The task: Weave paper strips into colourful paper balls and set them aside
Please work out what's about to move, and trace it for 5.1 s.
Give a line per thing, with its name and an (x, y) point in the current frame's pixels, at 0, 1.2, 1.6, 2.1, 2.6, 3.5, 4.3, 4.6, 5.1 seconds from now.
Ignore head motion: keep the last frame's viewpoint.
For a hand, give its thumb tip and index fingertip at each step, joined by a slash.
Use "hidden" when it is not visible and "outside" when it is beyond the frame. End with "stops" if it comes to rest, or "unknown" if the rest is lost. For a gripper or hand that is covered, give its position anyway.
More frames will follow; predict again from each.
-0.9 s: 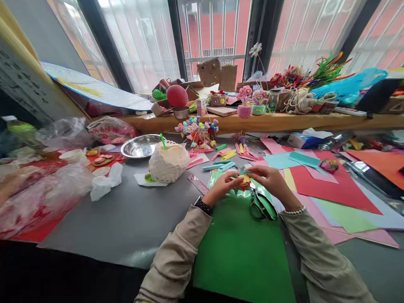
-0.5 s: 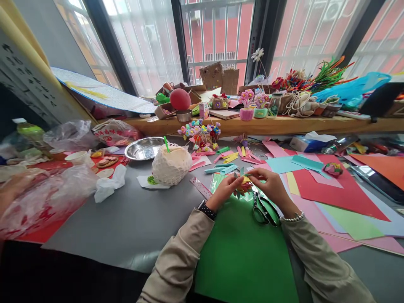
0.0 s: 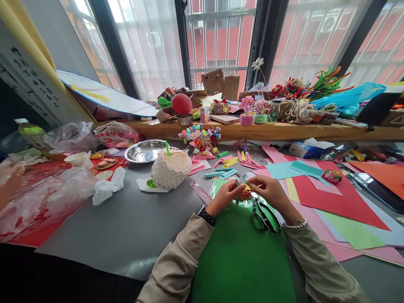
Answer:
multicoloured woven paper ball with loose strip ends: (244, 192) (240, 183) (242, 182) (244, 183) (244, 184) (243, 183) (239, 181) (239, 176) (236, 180)
left hand: (247, 186)/(243, 192) (242, 187)/(243, 177) (243, 186)/(241, 179) (240, 187)/(240, 187) (241, 189)/(240, 191) (239, 189)/(238, 192) (246, 191)/(235, 173) (243, 189)/(230, 165) (235, 177)/(235, 175)

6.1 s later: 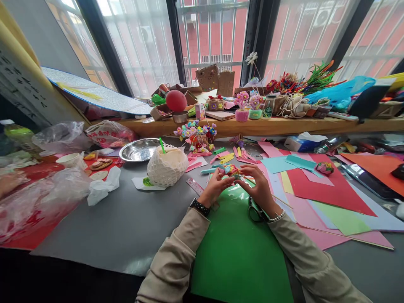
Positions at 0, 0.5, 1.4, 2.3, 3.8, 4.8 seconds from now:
multicoloured woven paper ball with loose strip ends: (231, 172) (230, 171) (240, 170) (238, 175) (228, 174) (229, 174)
thin wooden stick: hidden hidden hidden hidden (262, 189) (254, 178)
left hand: (234, 179)/(224, 175) (234, 179)/(230, 171) (233, 179)/(231, 176) (236, 183)/(236, 183) (236, 181)/(228, 165) (237, 181)/(230, 170)
right hand: (237, 180)/(239, 172) (237, 182)/(238, 171) (242, 176)/(246, 166) (238, 177)/(242, 170) (257, 176)/(258, 175) (257, 183)/(259, 180)

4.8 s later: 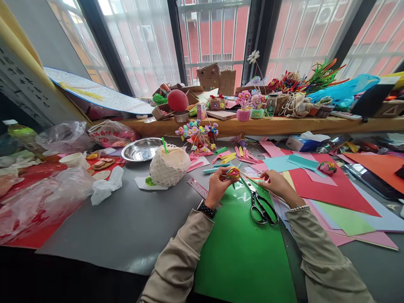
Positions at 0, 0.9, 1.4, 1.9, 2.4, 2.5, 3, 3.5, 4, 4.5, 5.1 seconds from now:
multicoloured woven paper ball with loose strip ends: (232, 174) (235, 173) (237, 173) (238, 173) (240, 173) (238, 175) (233, 177) (233, 178) (241, 176) (240, 177) (239, 179)
thin wooden stick: (256, 178) (254, 178) (250, 166) (239, 167) (247, 164) (242, 166) (243, 171) (235, 182) (245, 181) (253, 181) (255, 183)
left hand: (239, 181)/(233, 170) (237, 180)/(235, 168) (237, 180)/(235, 168) (239, 180)/(234, 166) (235, 175)/(228, 163) (240, 182)/(230, 163) (240, 181)/(237, 172) (241, 186)/(238, 173) (232, 174)/(221, 160) (238, 184)/(238, 182) (238, 185)/(238, 184)
right hand: (259, 183)/(261, 180) (265, 181)/(261, 178) (250, 173)/(250, 173) (241, 180)/(244, 174) (246, 176)/(244, 174) (244, 179)/(243, 176) (250, 175)/(245, 173) (241, 183)/(241, 180) (244, 180)/(243, 181) (243, 182)/(241, 184) (241, 184)/(240, 185)

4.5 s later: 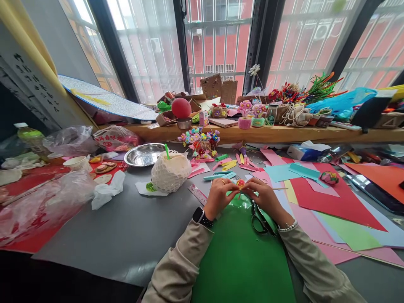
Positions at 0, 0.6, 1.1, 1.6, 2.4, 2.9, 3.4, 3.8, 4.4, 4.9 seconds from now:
thin wooden stick: (254, 189) (256, 191) (256, 192) (257, 192) (251, 185) (242, 187) (240, 189) (243, 186) (251, 188) (251, 182)
left hand: (239, 192)/(239, 190) (239, 193)/(239, 191) (239, 193)/(240, 192) (239, 192)/(241, 191) (224, 172)/(235, 180) (233, 181)/(238, 181) (235, 184)/(237, 183) (234, 183)/(239, 184) (234, 184)/(239, 183) (230, 180)/(237, 180)
right hand: (244, 190)/(242, 191) (242, 192)/(241, 193) (243, 192)/(242, 193) (243, 189)/(243, 192) (250, 184)/(246, 184) (246, 187)/(243, 188) (245, 188)/(244, 188) (246, 189)/(243, 190) (246, 189)/(243, 191) (248, 186)/(251, 183)

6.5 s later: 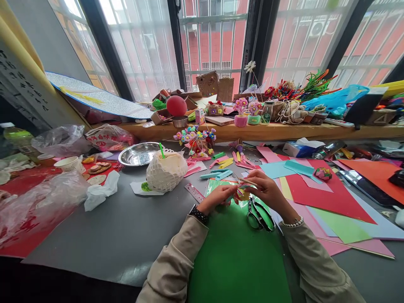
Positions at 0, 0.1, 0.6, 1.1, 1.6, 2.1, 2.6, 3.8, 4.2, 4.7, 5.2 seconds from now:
multicoloured woven paper ball with loose strip ends: (242, 193) (240, 194) (240, 187) (239, 187) (238, 193) (236, 200) stops
thin wooden stick: (249, 182) (248, 182) (242, 188) (239, 191) (240, 186) (243, 181) (243, 182) (239, 182) stops
left hand: (239, 186)/(240, 198) (236, 182)/(240, 196) (236, 188)/(239, 183) (235, 190)/(240, 185) (239, 192)/(241, 188) (240, 191)/(238, 190) (238, 193)/(237, 191) (238, 192)/(237, 187) stops
right hand: (245, 189)/(241, 183) (244, 189)/(242, 183) (244, 185)/(239, 181) (243, 185)/(238, 182) (240, 187)/(239, 184) (238, 191)/(245, 193) stops

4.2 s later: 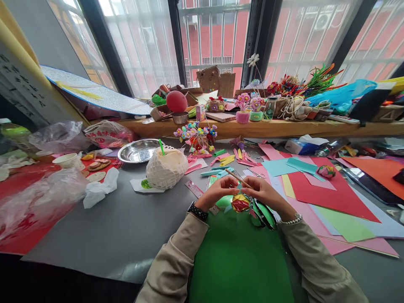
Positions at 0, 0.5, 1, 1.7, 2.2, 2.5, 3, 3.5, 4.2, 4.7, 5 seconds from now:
multicoloured woven paper ball with loose strip ends: (241, 202) (239, 203) (238, 201) (238, 199) (237, 195) (240, 188) (240, 191) (239, 191) stops
thin wooden stick: (240, 178) (240, 179) (239, 179) (241, 175) (242, 173) (251, 168) (249, 173) (246, 173) (243, 176) stops
left hand: (241, 192)/(238, 186) (241, 192)/(237, 187) (238, 190)/(236, 186) (240, 189)/(234, 187) (239, 185)/(235, 182) (242, 191)/(241, 181) (247, 198)/(243, 181) stops
right hand: (240, 190)/(243, 191) (239, 191)/(243, 191) (239, 189)/(244, 190) (241, 189)/(244, 191) (242, 187)/(244, 188) (247, 180)/(248, 181) (245, 184)/(244, 182) (244, 185)/(242, 183) stops

